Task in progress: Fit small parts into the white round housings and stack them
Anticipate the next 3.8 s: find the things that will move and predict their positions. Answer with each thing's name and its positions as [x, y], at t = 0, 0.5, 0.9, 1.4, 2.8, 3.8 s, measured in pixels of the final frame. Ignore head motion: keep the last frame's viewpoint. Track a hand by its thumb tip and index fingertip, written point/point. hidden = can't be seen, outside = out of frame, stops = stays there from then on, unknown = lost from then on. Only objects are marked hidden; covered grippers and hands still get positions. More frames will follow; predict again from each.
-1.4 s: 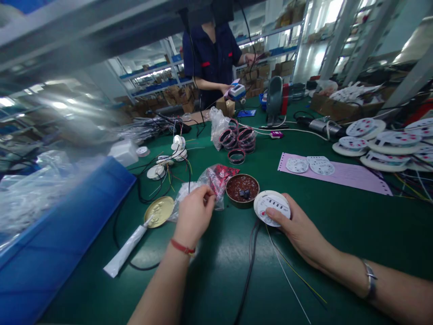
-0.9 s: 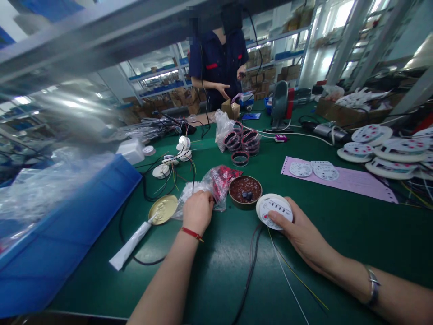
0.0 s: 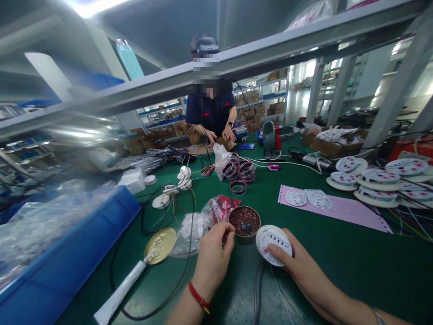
left hand: [231, 233]/[236, 234] [239, 241]/[244, 245] [258, 248]/[258, 251] [270, 255]/[270, 257] [213, 235]/[216, 235] [210, 230]/[210, 231]

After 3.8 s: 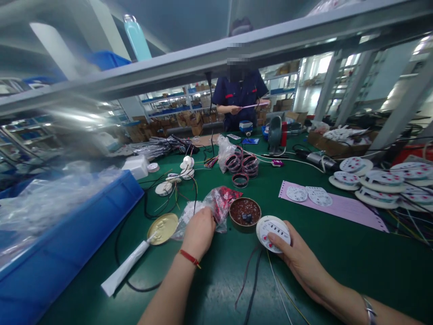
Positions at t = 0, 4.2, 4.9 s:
left hand: [211, 218]/[211, 219] [247, 213]/[249, 221] [274, 234]/[272, 233]
right hand: [269, 230]/[267, 227] [271, 226]/[265, 223] [278, 224]/[276, 221]

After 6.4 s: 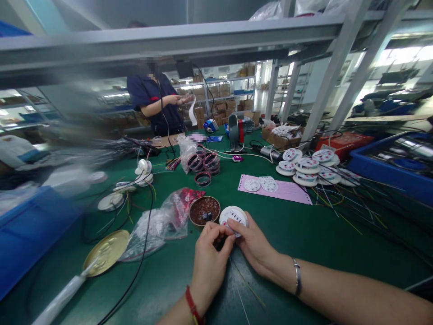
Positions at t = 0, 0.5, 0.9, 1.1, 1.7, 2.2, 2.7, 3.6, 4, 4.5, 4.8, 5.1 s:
left hand: [232, 235]/[234, 238] [230, 234]/[225, 232] [230, 233]/[232, 233] [231, 234]/[233, 234] [229, 233]/[226, 231] [231, 234]/[233, 234] [230, 235]/[225, 235] [178, 226]/[179, 225] [168, 226]/[175, 225] [174, 225]/[175, 229] [169, 222]/[171, 227] [169, 221]/[172, 223]

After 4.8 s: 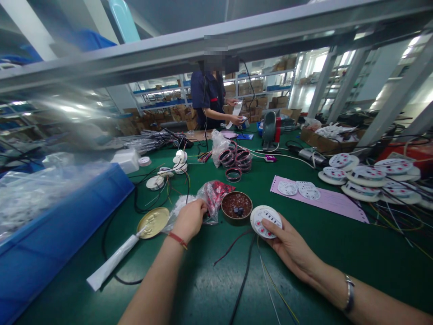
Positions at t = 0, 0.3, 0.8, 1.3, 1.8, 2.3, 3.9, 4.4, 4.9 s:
white round housing with labelled face and wires: [266, 221] [266, 221] [267, 219] [271, 216] [271, 217] [273, 215] hidden hidden hidden
left hand: [204, 208]/[205, 213] [205, 207]/[207, 209] [253, 220]/[251, 223] [274, 230]/[277, 232] [272, 229]/[270, 231] [273, 226]/[262, 209] [301, 271]/[303, 257] unknown
right hand: [263, 218]/[262, 213] [264, 218]/[262, 212] [266, 217]/[263, 211] [269, 215]/[266, 212] [270, 216]/[268, 212] [273, 215]/[268, 207] unknown

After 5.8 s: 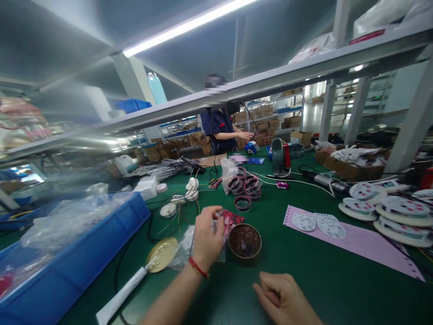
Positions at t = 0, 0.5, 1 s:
white round module with wires: [192, 185] [192, 185] [178, 151]
left hand: [220, 216]/[221, 209] [196, 187]/[192, 191] [170, 152]/[173, 154]

